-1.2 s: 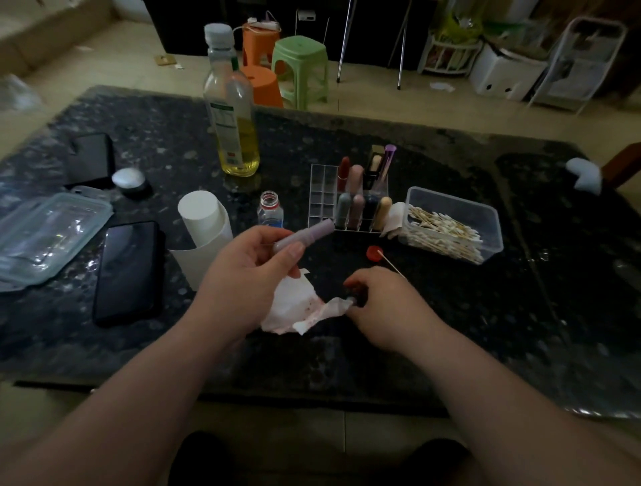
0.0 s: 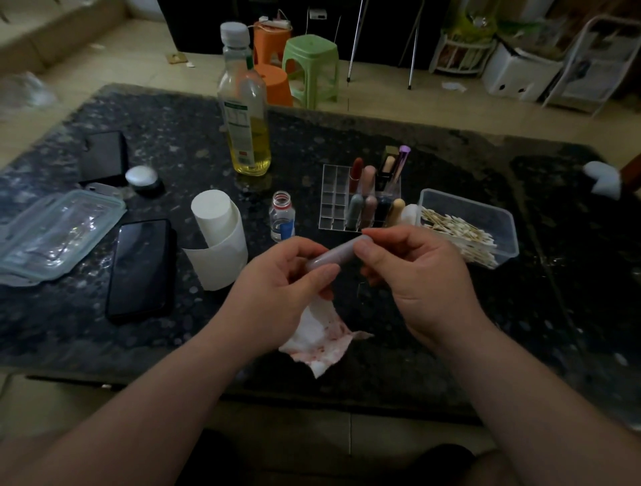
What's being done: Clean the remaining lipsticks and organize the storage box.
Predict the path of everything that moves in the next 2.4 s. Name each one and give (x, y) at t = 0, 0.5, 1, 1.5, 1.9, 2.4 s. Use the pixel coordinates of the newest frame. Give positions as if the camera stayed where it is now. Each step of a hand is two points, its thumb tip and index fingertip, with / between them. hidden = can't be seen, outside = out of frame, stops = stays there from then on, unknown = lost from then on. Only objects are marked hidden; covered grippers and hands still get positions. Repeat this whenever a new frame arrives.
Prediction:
pale lilac lipstick tube: (338, 253) (328, 265) (345, 194) (339, 207) stops
stained white tissue: (320, 339) (313, 336) (326, 269) (327, 265) (304, 286) (311, 344)
left hand: (334, 266)/(335, 256) (319, 300)/(314, 272) (317, 235)/(310, 229) (318, 228)/(313, 230) (309, 220)/(303, 213) (328, 273)/(321, 261)
right hand: (359, 243)/(363, 232) (333, 252)/(336, 224) (351, 179)/(348, 179) (341, 192)/(345, 194) (349, 217)/(354, 208) (396, 279)/(400, 264)

